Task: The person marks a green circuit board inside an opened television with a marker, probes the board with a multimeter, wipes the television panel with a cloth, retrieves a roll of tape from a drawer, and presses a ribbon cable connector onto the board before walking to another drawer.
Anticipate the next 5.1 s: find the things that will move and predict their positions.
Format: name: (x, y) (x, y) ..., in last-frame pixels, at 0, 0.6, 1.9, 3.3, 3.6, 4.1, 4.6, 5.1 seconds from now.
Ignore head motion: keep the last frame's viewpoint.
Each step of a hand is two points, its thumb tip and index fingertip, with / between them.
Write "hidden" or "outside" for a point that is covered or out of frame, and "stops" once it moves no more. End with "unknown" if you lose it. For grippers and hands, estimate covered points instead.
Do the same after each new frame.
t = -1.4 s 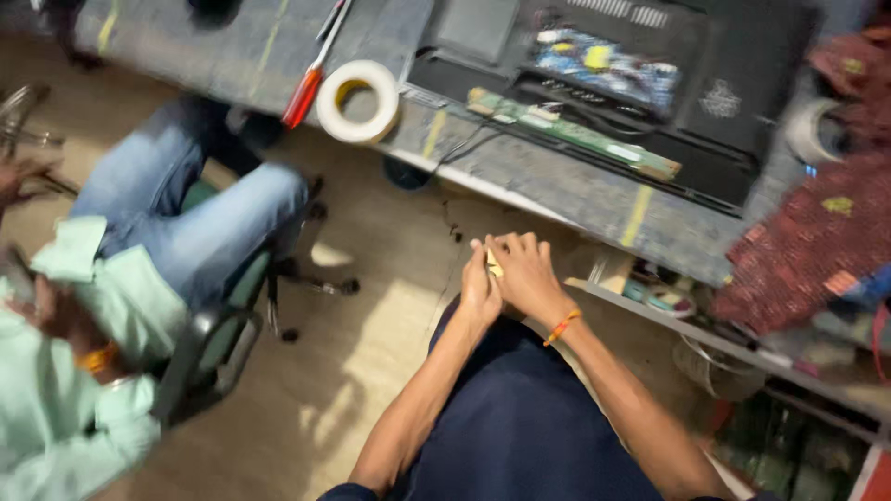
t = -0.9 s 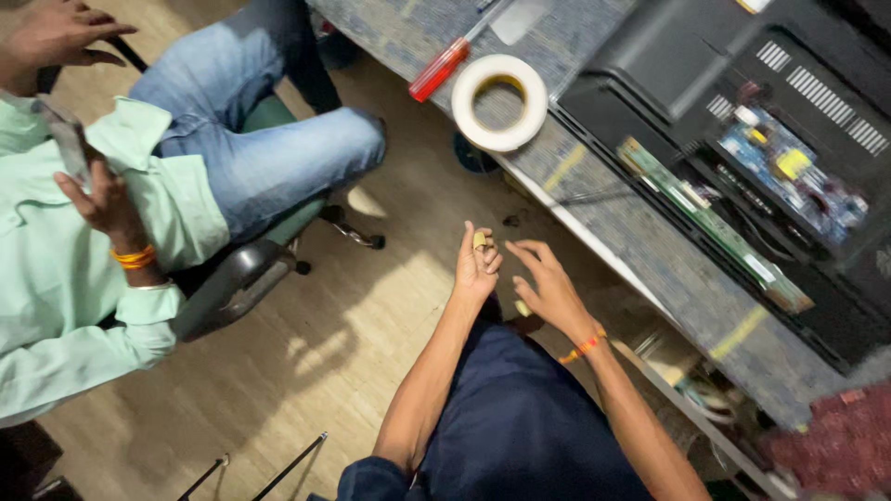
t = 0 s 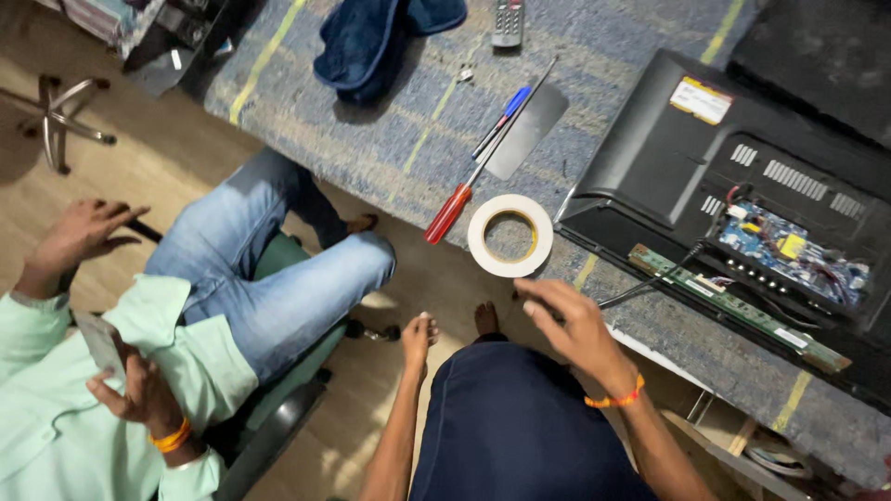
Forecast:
black TV back cover with speaker bar and wires: (824, 58) (824, 58) (824, 58) (464, 169) (373, 119) (373, 178) (372, 248) (338, 407)
left hand: (427, 301)/(437, 308) (408, 193)/(414, 187) (551, 220)/(548, 203) (410, 136)/(416, 157) (316, 129)/(332, 150) unknown
right hand: (529, 311)/(520, 286) (534, 338)/(530, 316) outside outside (721, 18)/outside outside outside outside

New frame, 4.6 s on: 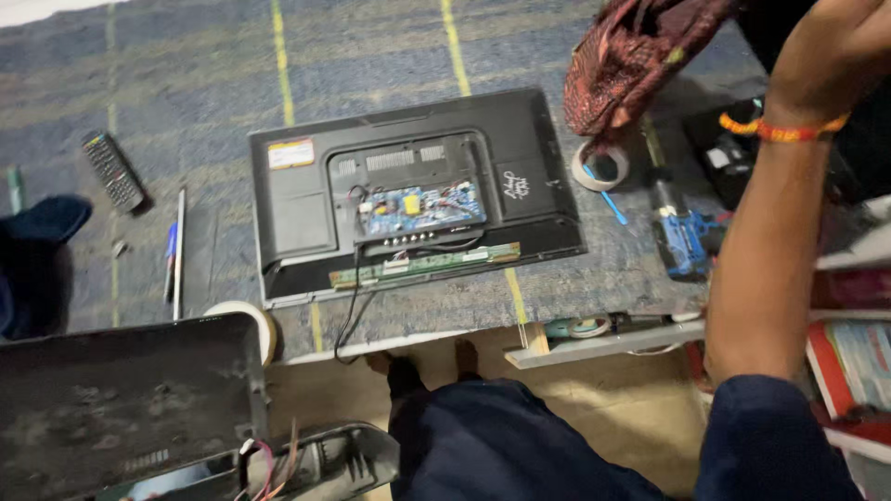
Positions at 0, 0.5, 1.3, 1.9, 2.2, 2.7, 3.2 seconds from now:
black TV back cover with speaker bar and wires: (139, 438) outside outside outside outside outside outside
maroon patterned cloth: (640, 56) (511, 143) hidden hidden hidden hidden hidden
left hand: (97, 491)/(111, 469) outside outside outside outside outside outside
right hand: outside (546, 176)/(543, 172) outside outside outside outside outside

